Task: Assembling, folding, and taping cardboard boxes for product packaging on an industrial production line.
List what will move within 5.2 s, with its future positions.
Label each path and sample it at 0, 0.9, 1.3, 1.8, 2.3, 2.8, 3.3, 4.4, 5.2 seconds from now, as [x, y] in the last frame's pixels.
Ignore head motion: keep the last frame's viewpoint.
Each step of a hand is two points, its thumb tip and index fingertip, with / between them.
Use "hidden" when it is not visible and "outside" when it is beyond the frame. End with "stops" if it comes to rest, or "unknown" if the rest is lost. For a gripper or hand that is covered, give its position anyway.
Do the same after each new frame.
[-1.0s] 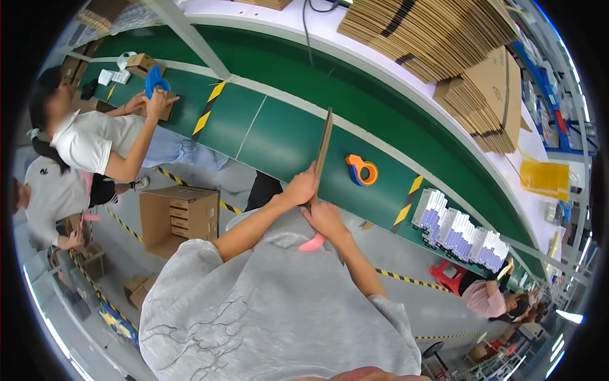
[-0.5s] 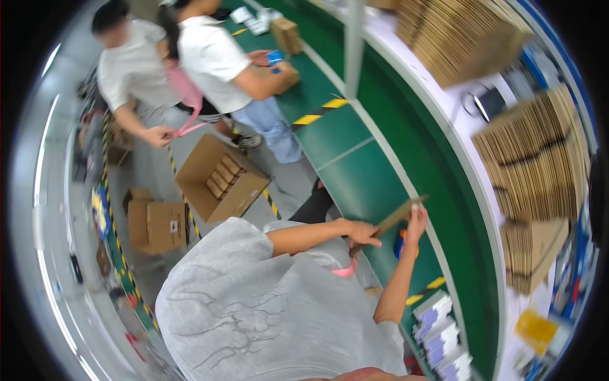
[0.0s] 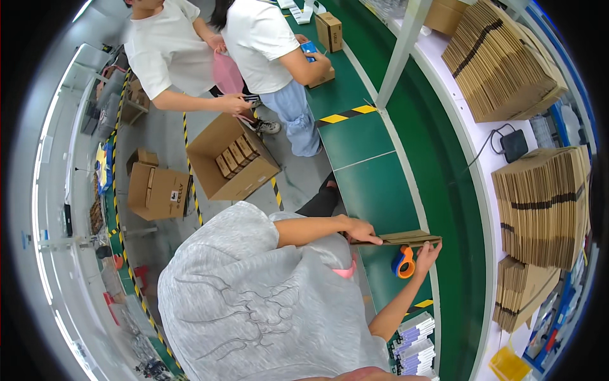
small brown cardboard box: [400, 238] [392, 238] [383, 230] [376, 232] [376, 225] [367, 221] [365, 226] [379, 216] [378, 221]
orange and blue tape dispenser: [404, 263] [404, 263] [404, 263] [404, 263] [404, 263] [404, 263] [401, 267] [373, 239] [376, 235]
left hand: [379, 246]/[370, 242] [374, 215]/[369, 214] [383, 210]/[383, 198] [365, 238]/[374, 210] [370, 221]/[374, 193] [363, 221]/[388, 197] [372, 215]/[385, 203] [382, 222]/[377, 224] [385, 218]/[382, 215]
right hand: [428, 242]/[438, 236] [407, 256]/[411, 252] [382, 250]/[405, 250] [372, 244]/[370, 243] [375, 243]/[374, 239] [358, 232]/[382, 229] [389, 266]/[402, 269] [369, 239]/[367, 241] [376, 233]/[370, 241]

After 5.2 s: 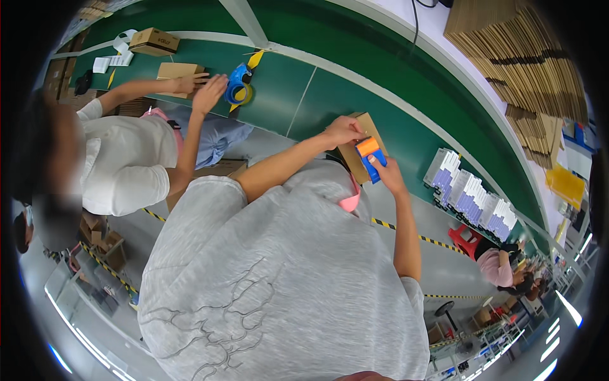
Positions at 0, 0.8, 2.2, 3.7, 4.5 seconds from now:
small brown cardboard box: [362, 145] [363, 145] [364, 152] [316, 122] [326, 144]
orange and blue tape dispenser: [371, 157] [374, 158] [381, 208] [386, 139] [386, 139]
left hand: [365, 137]/[360, 136] [360, 105]/[356, 104] [371, 119]/[374, 115] [325, 143]/[313, 140] [354, 147]/[343, 148]
right hand: [370, 158]/[371, 165] [373, 153]/[373, 165] [381, 203]/[385, 218] [458, 206]/[456, 216] [453, 187]/[475, 189]

